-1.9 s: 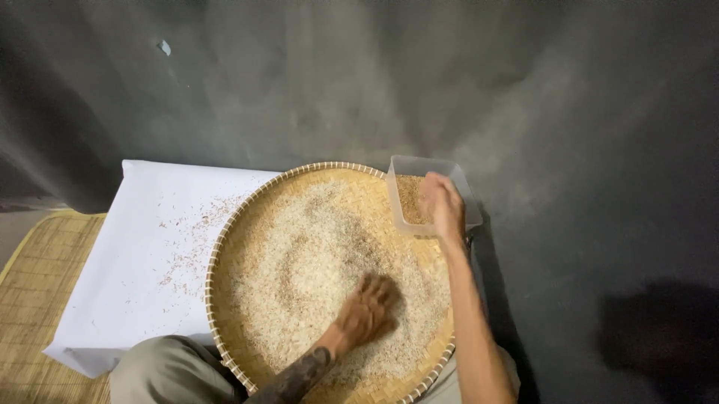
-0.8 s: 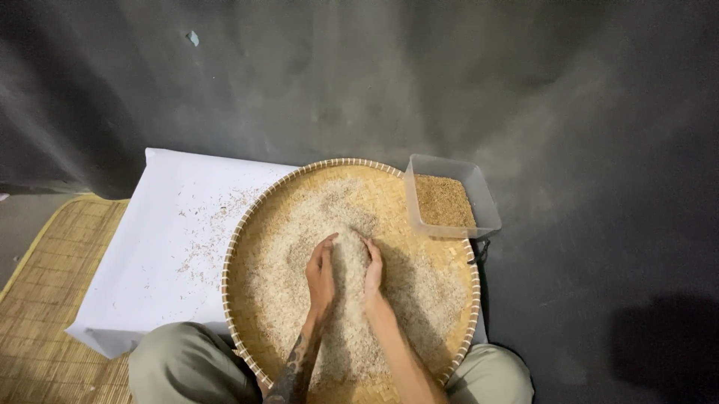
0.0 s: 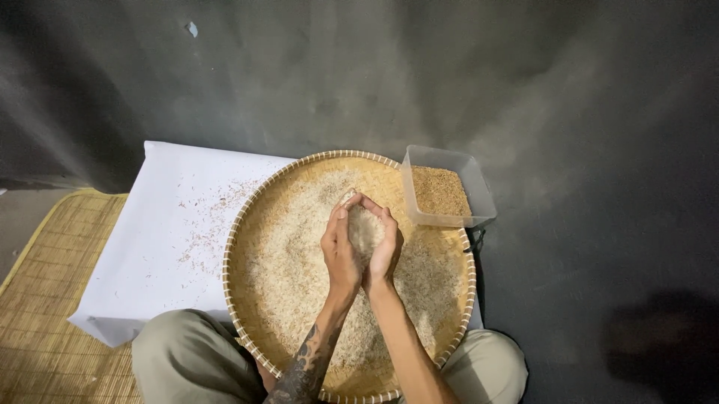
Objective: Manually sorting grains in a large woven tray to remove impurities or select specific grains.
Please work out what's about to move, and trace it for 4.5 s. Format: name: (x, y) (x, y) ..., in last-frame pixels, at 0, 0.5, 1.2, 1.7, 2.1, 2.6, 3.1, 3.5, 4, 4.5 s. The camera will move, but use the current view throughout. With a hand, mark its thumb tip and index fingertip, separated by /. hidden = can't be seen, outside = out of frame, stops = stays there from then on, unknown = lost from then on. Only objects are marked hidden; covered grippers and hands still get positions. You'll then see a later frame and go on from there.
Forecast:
left hand: (344, 213)/(362, 198) (349, 214)/(361, 197) (329, 254)/(328, 244) (359, 242)/(358, 238) (352, 232)/(351, 232) (324, 242)/(324, 247) (352, 243)/(356, 244) (365, 253)/(366, 245) (378, 244)/(375, 248) (328, 251)/(333, 248)
right hand: (389, 211)/(369, 202) (376, 214)/(361, 205) (391, 257)/(389, 254) (374, 251)/(371, 247) (387, 242)/(385, 240) (377, 234)/(373, 230) (390, 241)/(382, 241) (391, 255)/(390, 251) (411, 262)/(405, 259) (405, 255)/(400, 253)

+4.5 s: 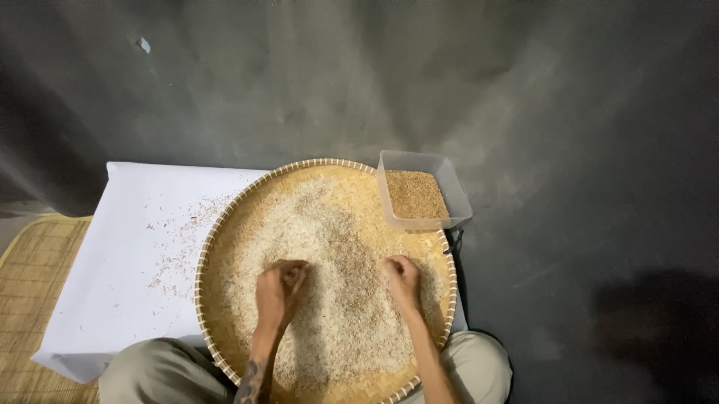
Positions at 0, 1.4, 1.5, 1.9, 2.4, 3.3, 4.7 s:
left hand: (304, 266)/(310, 263) (327, 303)/(319, 281) (322, 303)/(315, 283) (314, 306)/(307, 289) (316, 302)/(312, 284) (316, 292)/(310, 276) (352, 250)/(355, 242)
right hand: (384, 264)/(380, 262) (381, 272)/(377, 270) (387, 271)/(383, 268) (344, 269)/(345, 262) (367, 266)/(363, 260) (369, 246)/(366, 245) (384, 219)/(375, 221)

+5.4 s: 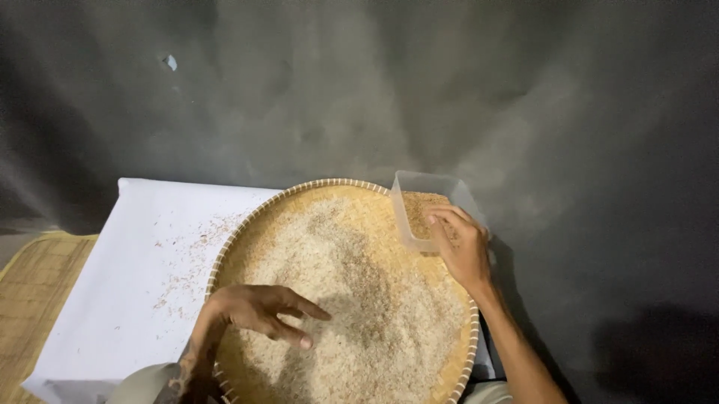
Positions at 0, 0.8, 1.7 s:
left hand: (306, 342)/(329, 319) (371, 327)/(372, 308) (301, 285)/(298, 268)
right hand: (429, 224)/(425, 214) (396, 286)/(385, 267) (380, 264)/(371, 255)

